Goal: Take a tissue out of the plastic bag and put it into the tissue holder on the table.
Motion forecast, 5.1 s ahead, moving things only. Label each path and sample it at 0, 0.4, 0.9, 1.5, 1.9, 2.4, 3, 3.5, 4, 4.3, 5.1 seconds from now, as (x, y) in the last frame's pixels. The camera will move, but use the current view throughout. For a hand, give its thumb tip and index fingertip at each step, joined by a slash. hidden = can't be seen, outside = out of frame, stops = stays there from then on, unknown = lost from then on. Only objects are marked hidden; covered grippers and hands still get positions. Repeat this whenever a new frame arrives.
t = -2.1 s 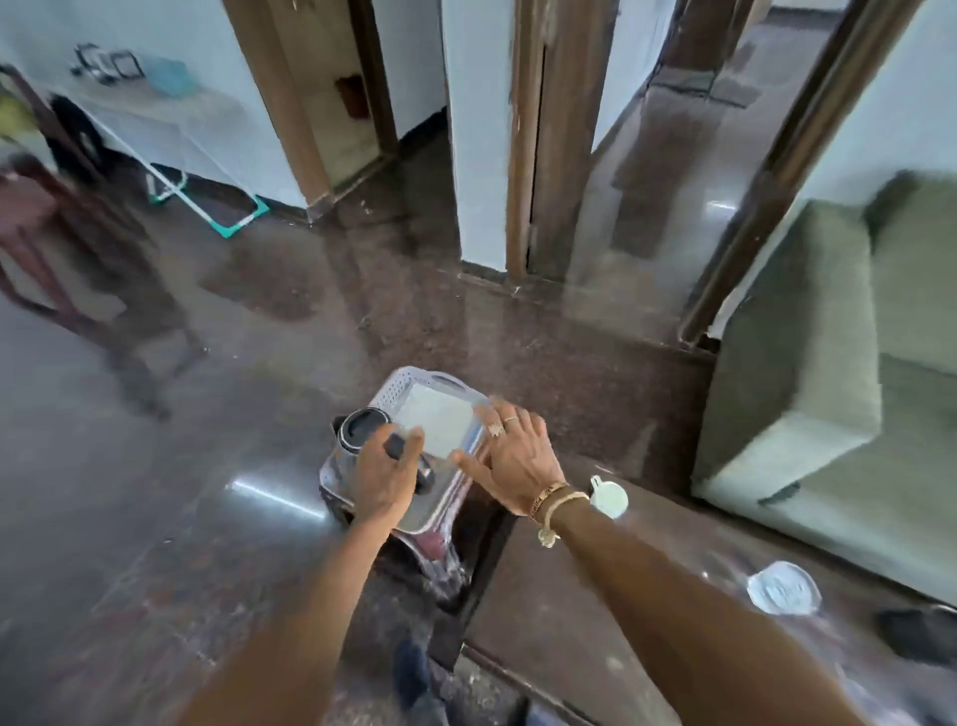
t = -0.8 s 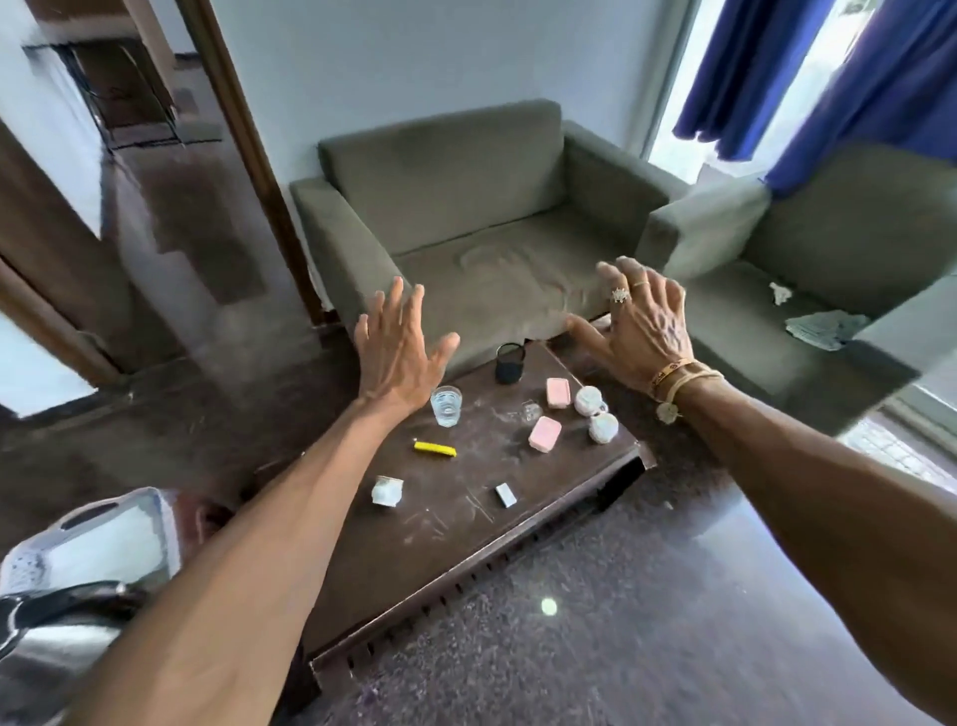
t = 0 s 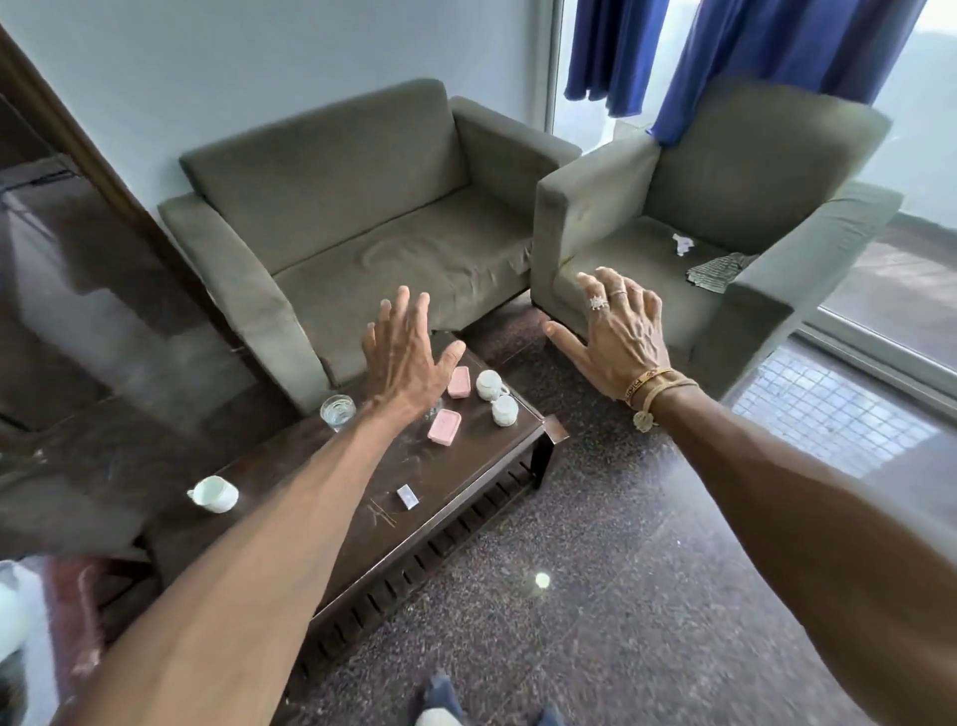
left hand: (456, 343)/(419, 295) (485, 349)/(453, 307) (428, 332)/(394, 299) (411, 341)/(369, 321) (403, 373)/(361, 358) (166, 474)/(95, 470) outside outside outside outside outside
right hand: (551, 324)/(585, 281) (576, 332)/(604, 298) (508, 296)/(526, 263) (478, 294)/(483, 264) (460, 324)/(461, 296) (230, 394)/(225, 351) (3, 582)/(5, 535) outside outside outside outside

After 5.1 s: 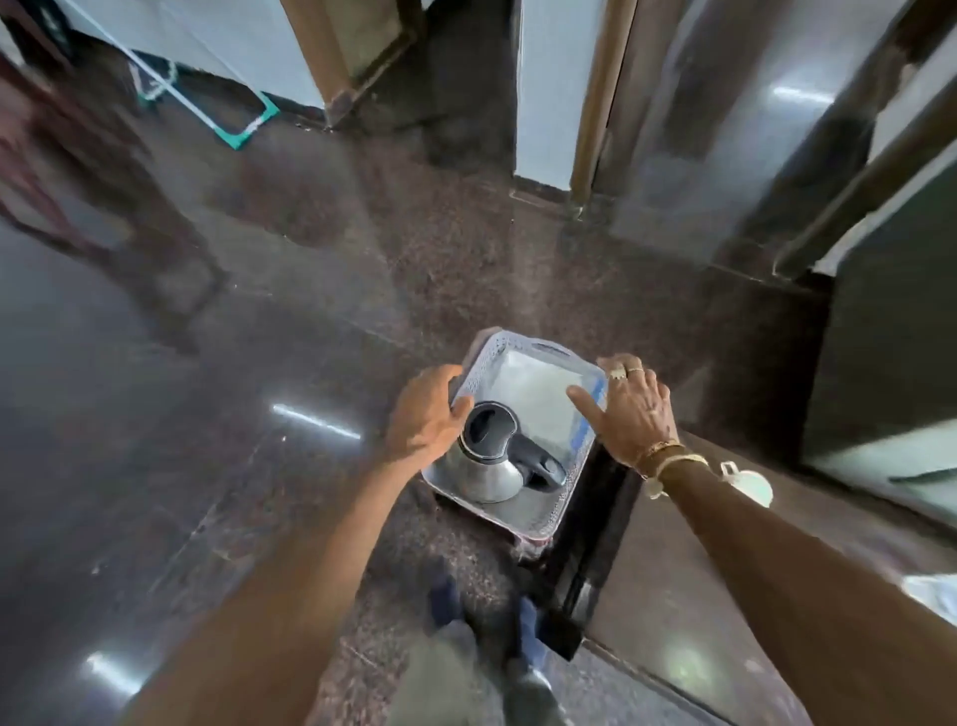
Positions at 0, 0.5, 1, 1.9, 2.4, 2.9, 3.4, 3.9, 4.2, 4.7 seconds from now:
clear zip bag with blue seal: (540, 395) (540, 395) (543, 394) (545, 361) (567, 324) (648, 282) (732, 259) (701, 231) (691, 229) (740, 335)
stack of white tissues: (535, 394) (535, 394) (538, 391) (539, 359) (564, 331) (643, 292) (721, 274) (683, 251) (674, 241) (723, 351)
left hand: (469, 394)/(454, 370) (513, 365)/(503, 352) (521, 395)/(493, 364) (507, 347)/(497, 348) (603, 245)/(604, 245) (672, 165)/(670, 191) (758, 94)/(758, 110) (691, 71)/(690, 84) (685, 105)/(680, 121) (807, 171)/(788, 190)
right hand: (571, 389)/(602, 367) (576, 393)/(588, 396) (565, 402)/(586, 402) (580, 353)/(582, 381) (584, 290)/(620, 310) (658, 184)/(679, 206) (798, 144)/(809, 198) (905, 248)/(903, 308) (896, 242)/(883, 295) (781, 237)/(787, 284)

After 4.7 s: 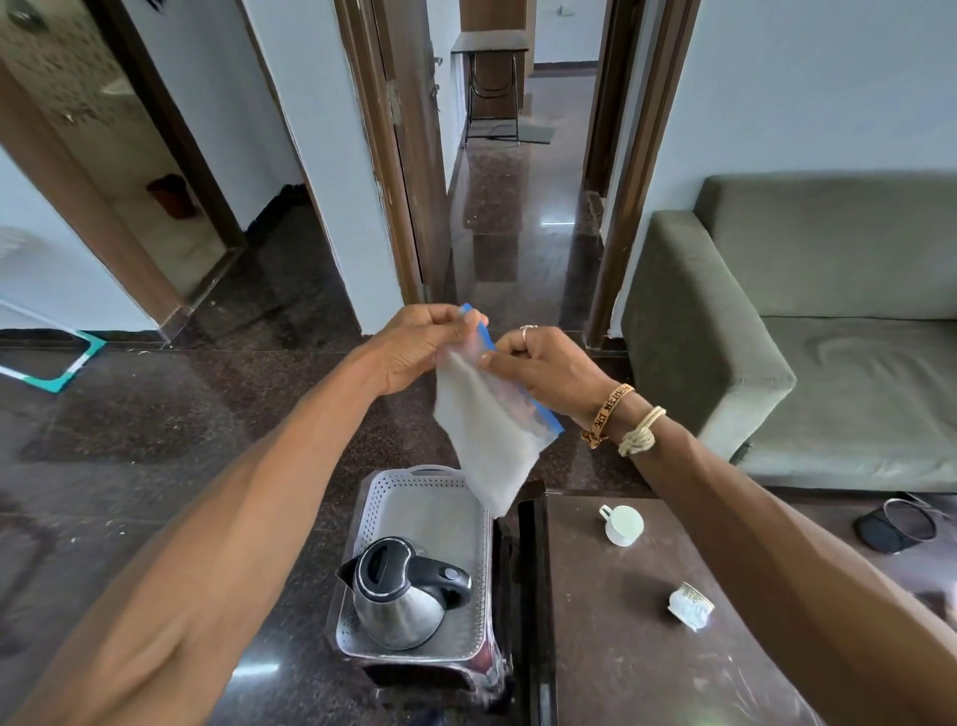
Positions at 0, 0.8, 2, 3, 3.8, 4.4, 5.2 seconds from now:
clear zip bag with blue seal: (492, 416) (504, 383) (491, 390) (495, 430) (486, 476) (480, 420) (477, 421)
stack of white tissues: (487, 430) (501, 394) (506, 414) (491, 437) (483, 488) (480, 425) (471, 429)
left hand: (481, 319)/(486, 327) (498, 351)/(500, 341) (496, 369)/(495, 376) (457, 415)/(447, 410) (481, 431)/(480, 426) (451, 416)/(439, 419) (427, 424)/(451, 381)
right hand: (483, 357)/(505, 378) (528, 332)/(520, 345) (503, 386)/(501, 378) (534, 386)/(524, 361) (532, 452)/(534, 443) (523, 400)/(502, 387) (520, 396)/(490, 385)

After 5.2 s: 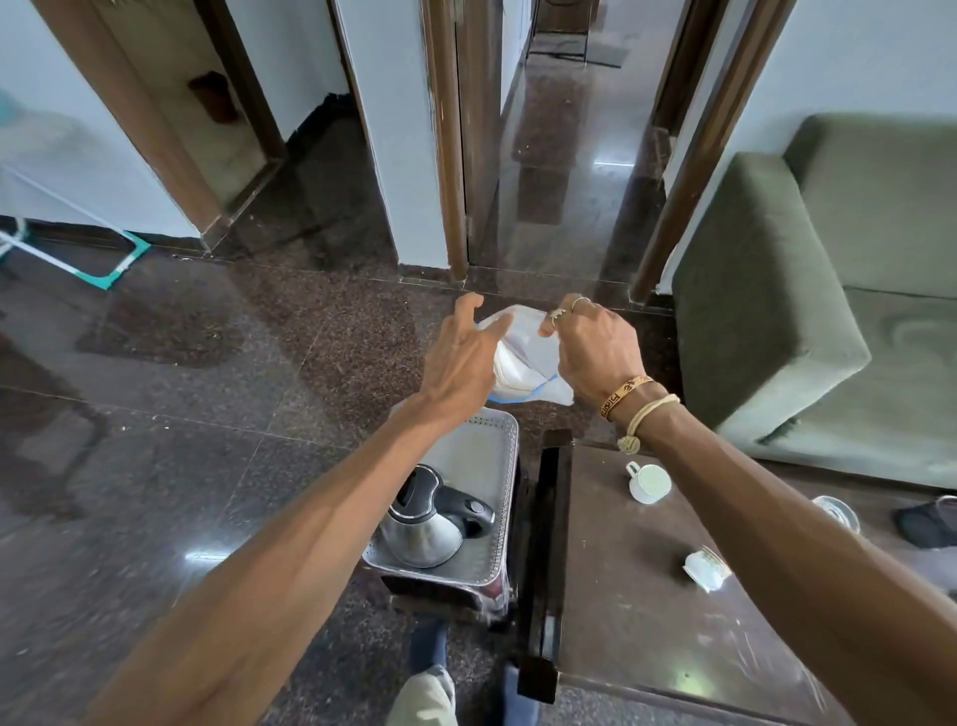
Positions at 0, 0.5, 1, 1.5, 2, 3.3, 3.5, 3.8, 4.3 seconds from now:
clear zip bag with blue seal: (526, 359) (523, 374) (525, 418) (549, 448) (563, 444) (510, 389) (497, 366) (474, 323) (527, 258)
stack of white tissues: (519, 367) (519, 381) (522, 423) (542, 450) (556, 443) (525, 390) (554, 370) (661, 315) (552, 352)
left hand: (472, 356)/(503, 314) (495, 367)/(530, 325) (545, 368)/(559, 342) (594, 412)/(588, 391) (634, 389)/(607, 362) (444, 360)/(446, 363) (427, 350)/(434, 353) (404, 322)/(412, 329) (447, 305)/(462, 309)
right hand: (577, 338)/(545, 323) (541, 371)/(525, 359) (539, 376)/(523, 364) (554, 421)/(551, 392) (571, 405)/(562, 400) (542, 394)/(539, 381) (567, 374)/(570, 361) (669, 335)/(673, 303) (570, 356)/(569, 324)

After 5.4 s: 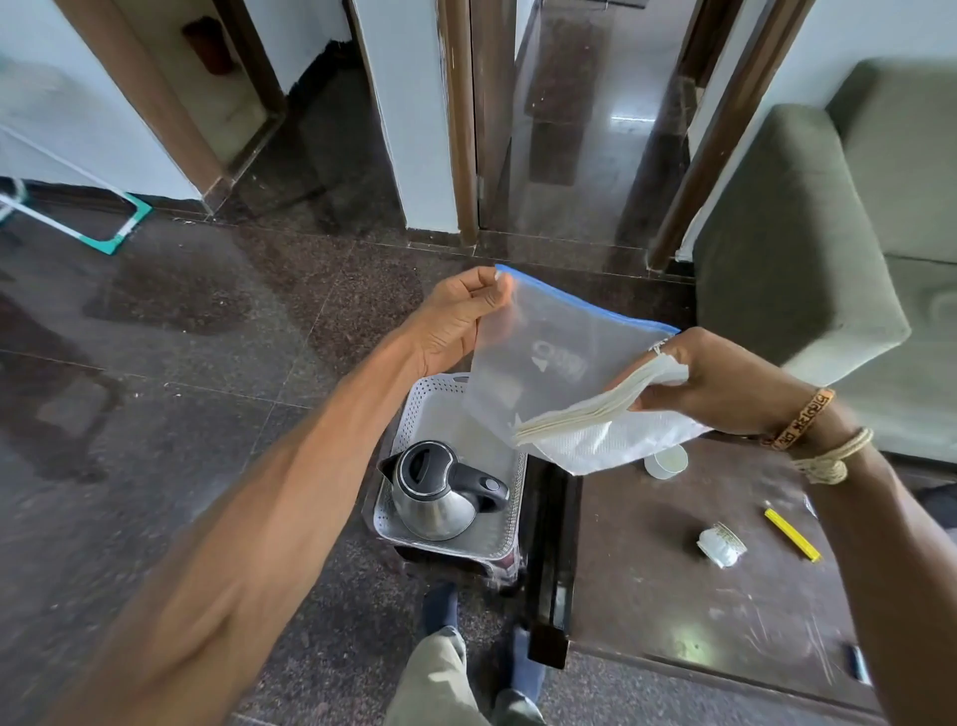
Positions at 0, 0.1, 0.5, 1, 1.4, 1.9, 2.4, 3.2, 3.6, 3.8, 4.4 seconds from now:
clear zip bag with blue seal: (556, 356) (561, 359) (574, 365) (556, 357) (531, 369) (519, 390) (489, 347) (471, 321) (419, 363) (430, 388) (442, 412)
stack of white tissues: (610, 422) (610, 423) (636, 418) (628, 397) (535, 365) (515, 361) (573, 390) (477, 361) (489, 348) (501, 376) (501, 413)
left hand: (517, 287)/(518, 291) (511, 281)/(521, 274) (502, 297)/(505, 302) (519, 300)/(509, 288) (549, 319)/(549, 300) (527, 318)/(525, 301) (481, 293)/(480, 271) (486, 316)/(484, 294) (416, 368)/(414, 360) (422, 397)/(415, 386) (409, 419)/(409, 390)
right hand: (624, 402)/(614, 391) (622, 403)/(612, 394) (646, 391)/(640, 385) (646, 378)/(642, 372) (560, 337)/(552, 323) (543, 335)/(535, 330) (591, 371)/(585, 367) (495, 347)/(510, 348) (501, 346)/(505, 330) (508, 375)/(517, 368) (506, 409)/(518, 413)

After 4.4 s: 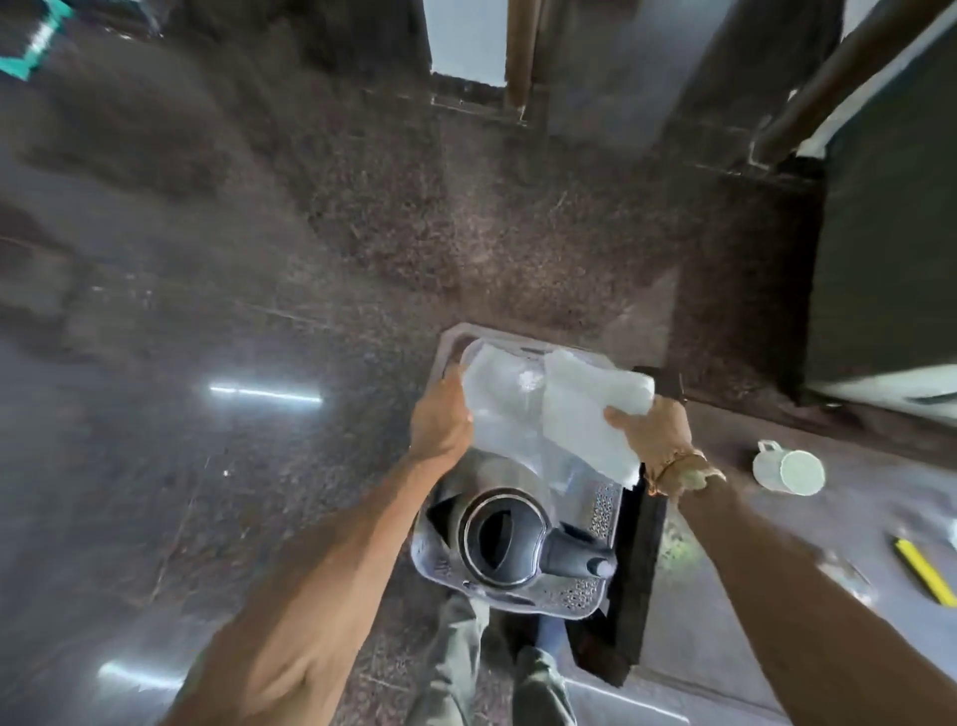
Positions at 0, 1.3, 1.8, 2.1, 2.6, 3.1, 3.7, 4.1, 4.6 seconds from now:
clear zip bag with blue seal: (508, 407) (530, 438) (579, 490) (579, 490) (579, 490) hidden hidden hidden hidden
stack of white tissues: (594, 415) (607, 395) (876, 429) outside hidden hidden hidden hidden hidden
left hand: (459, 411)/(459, 367) (548, 379)/(519, 388) (865, 392)/(826, 354) outside unknown
right hand: (604, 411)/(618, 415) (621, 403)/(629, 395) outside/(906, 386) outside unknown

